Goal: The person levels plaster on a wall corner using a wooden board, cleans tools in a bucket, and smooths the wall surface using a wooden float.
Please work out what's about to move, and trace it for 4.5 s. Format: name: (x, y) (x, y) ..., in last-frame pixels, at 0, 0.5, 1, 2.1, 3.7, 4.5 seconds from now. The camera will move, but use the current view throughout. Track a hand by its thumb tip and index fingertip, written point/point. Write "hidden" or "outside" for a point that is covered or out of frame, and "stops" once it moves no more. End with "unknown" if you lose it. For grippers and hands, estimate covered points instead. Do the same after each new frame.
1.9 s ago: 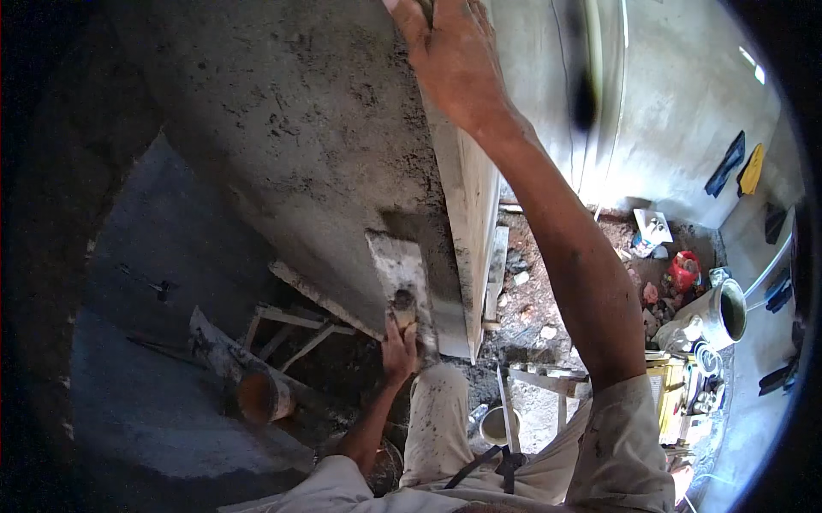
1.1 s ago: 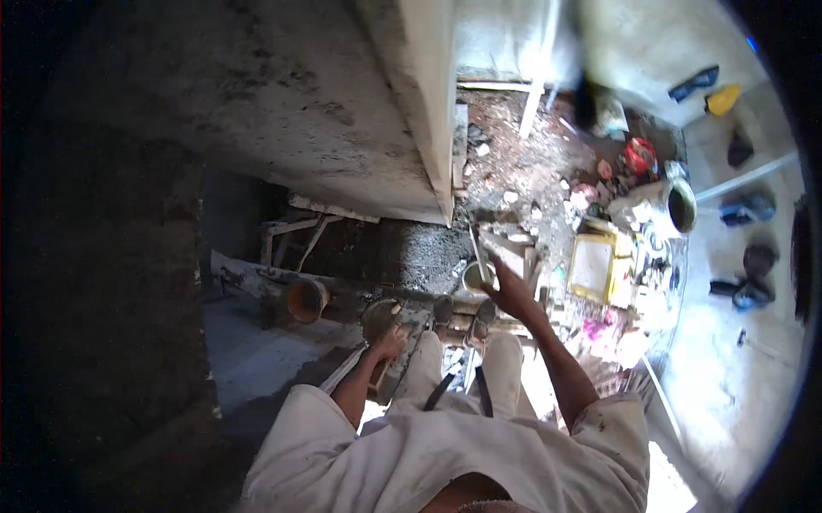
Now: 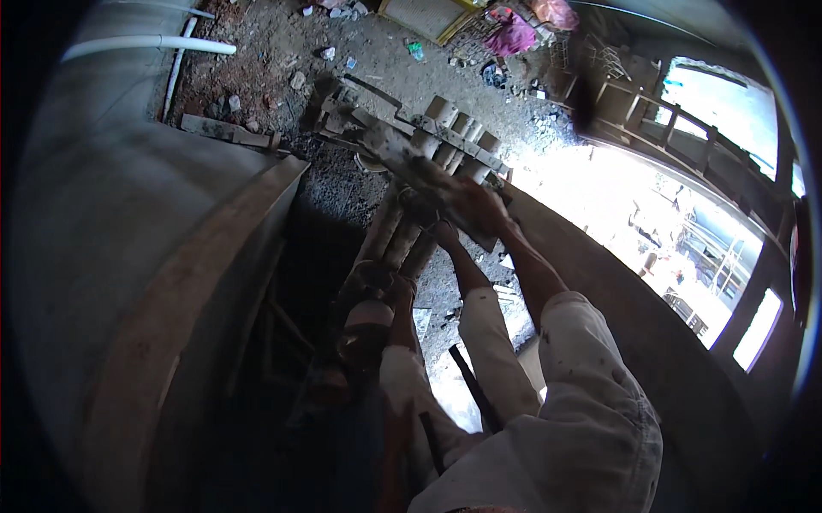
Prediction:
wooden plastering float: (430, 183) (443, 158) (453, 163) stops
left hand: (408, 400)/(382, 391) (325, 331)/(312, 319) (339, 329)/(347, 324) (367, 324)/(359, 317) unknown
right hand: (455, 198)/(459, 182) (471, 178)/(468, 164) (520, 236)/(522, 219) (500, 267)/(510, 265) unknown

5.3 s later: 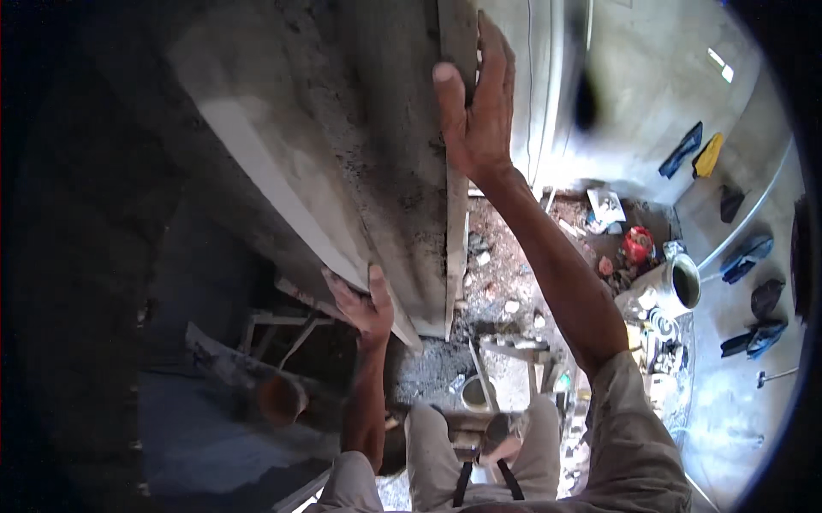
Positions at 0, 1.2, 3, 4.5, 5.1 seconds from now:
long wooden leveling board: (315, 218) (393, 235) hidden (370, 325) (369, 215)
left hand: (373, 265)/(329, 249) (413, 270)/(390, 265) unknown
right hand: (429, 73)/(478, 20) (430, 64)/outside (493, 252)/(495, 237) (456, 302)/(448, 296) (436, 111)/(466, 65)

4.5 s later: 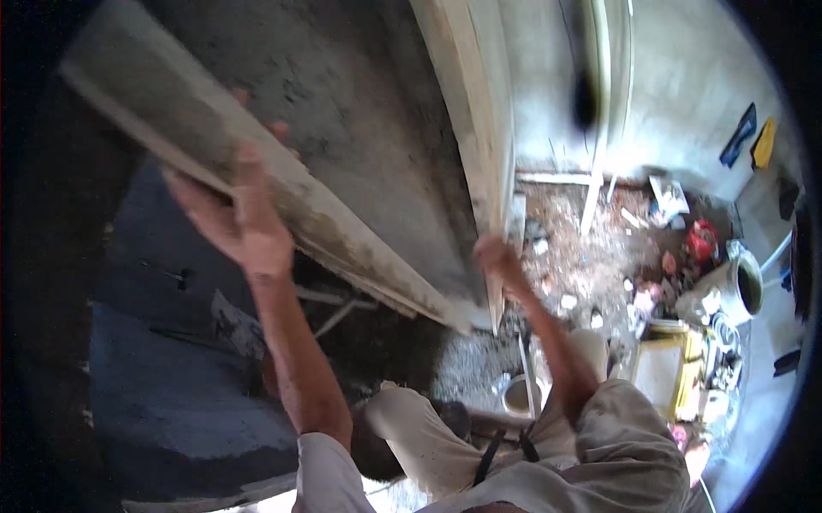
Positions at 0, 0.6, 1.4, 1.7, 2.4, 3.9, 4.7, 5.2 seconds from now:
long wooden leveling board: (285, 199) (353, 109) (401, 150) (362, 79) outside outside outside outside
left hand: (254, 140)/(178, 116) (390, 148)/(341, 131) (425, 195)/(387, 184) (397, 132)/(345, 116) outside unknown
right hand: (486, 250)/(477, 244) outside outside outside outside outside outside outside

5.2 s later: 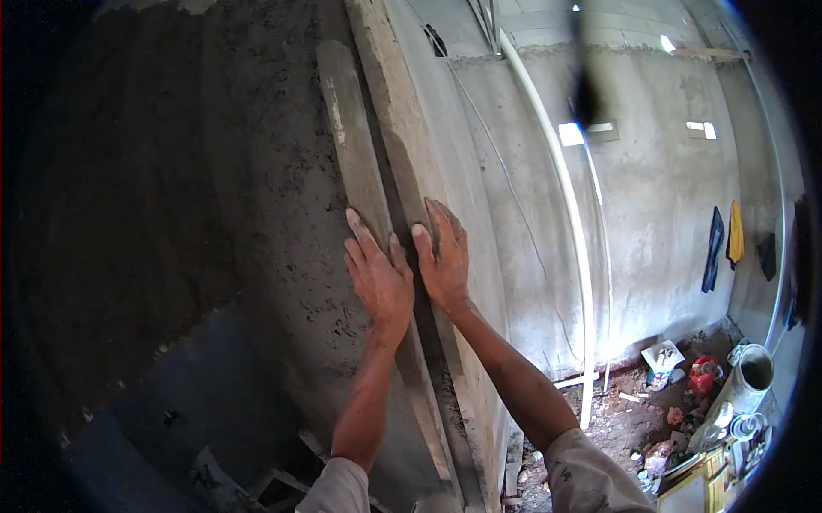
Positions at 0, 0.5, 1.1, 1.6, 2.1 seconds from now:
long wooden leveling board: (383, 256) (379, 254) (426, 397) (407, 334) (419, 364)
left hand: (394, 239)/(352, 213) (363, 114)/(320, 90) (447, 426)/(418, 421) (427, 349)/(390, 331) (402, 198)/(359, 169)

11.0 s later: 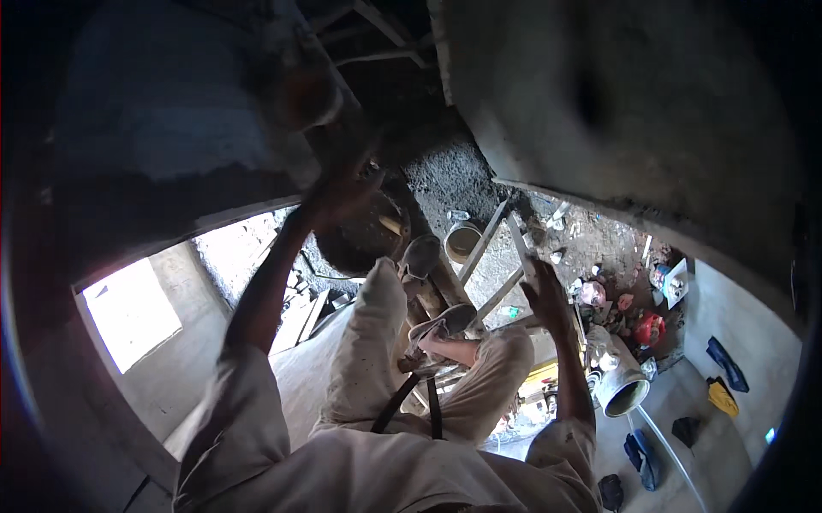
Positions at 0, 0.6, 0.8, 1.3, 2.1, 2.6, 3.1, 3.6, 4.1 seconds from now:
dark mortar bucket: (360, 233) (360, 233) (360, 233) (360, 233) (360, 233) (350, 231) (369, 206) (347, 229) (343, 233)
wooden-handled trowel: (387, 223) (387, 223) (387, 223) (387, 223) (387, 223) (399, 220) (421, 192) (386, 209) (385, 211)
left hand: (405, 161)/(403, 127) (294, 333)/(315, 312) (309, 366)/(314, 326) (356, 414)/(342, 393) (382, 370)/(374, 362) (319, 243)/(338, 250) (342, 216)/(353, 219) (319, 242)/(331, 245) (318, 240)/(337, 246)
right hand: (530, 276)/(536, 251) (486, 428)/(488, 400) (565, 415)/(556, 363) (527, 433)/(541, 415) (396, 242)/(380, 218) (406, 222)/(393, 207) (447, 186)/(444, 188) (402, 223)/(395, 203) (401, 224)/(404, 215)

